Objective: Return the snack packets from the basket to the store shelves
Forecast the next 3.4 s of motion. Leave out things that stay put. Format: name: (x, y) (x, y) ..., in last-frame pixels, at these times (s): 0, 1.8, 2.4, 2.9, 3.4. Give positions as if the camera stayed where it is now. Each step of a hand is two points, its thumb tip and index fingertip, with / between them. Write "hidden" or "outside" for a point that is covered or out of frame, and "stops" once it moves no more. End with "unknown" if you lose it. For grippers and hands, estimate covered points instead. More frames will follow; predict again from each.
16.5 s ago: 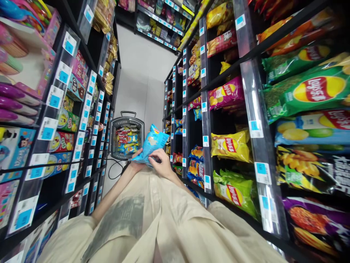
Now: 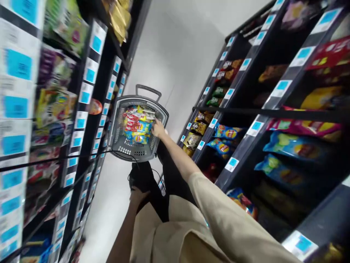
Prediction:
small pale yellow snack packet: hidden (150, 149) (160, 154) (166, 152) (170, 149)
right hand: (152, 130)/(151, 126) (156, 145)/(156, 142) (165, 149)/(166, 148) (170, 147)/(167, 144) (173, 147)/(173, 141)

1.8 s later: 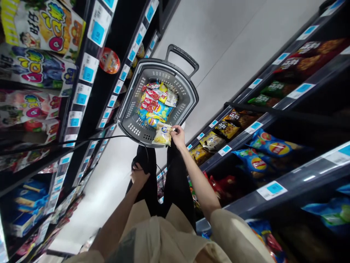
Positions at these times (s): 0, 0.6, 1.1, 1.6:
small pale yellow snack packet: (162, 134) (175, 144) (182, 144) (189, 141)
left hand: (147, 173)/(136, 164) (180, 151)/(175, 130) (182, 155)/(180, 128) (186, 152)/(184, 128)
right hand: (171, 132)/(172, 129) (183, 139)/(184, 138) (191, 139)/(185, 135) (195, 141)/(195, 133)

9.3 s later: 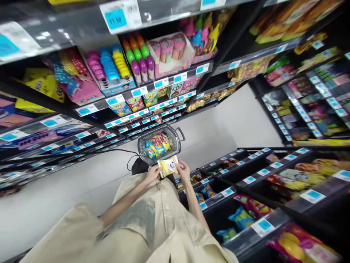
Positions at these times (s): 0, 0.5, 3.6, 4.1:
small pale yellow snack packet: (168, 166) (163, 160) (159, 166) (157, 159)
left hand: (164, 166)/(162, 173) (154, 164)/(148, 170) (146, 173)/(148, 170) (149, 156)/(151, 154)
right hand: (176, 164)/(177, 161) (173, 157)/(171, 158) unknown

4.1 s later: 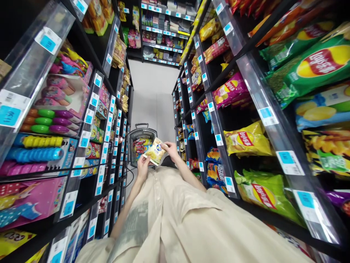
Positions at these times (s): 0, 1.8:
left hand: (150, 156)/(150, 156) (161, 163)/(157, 160)

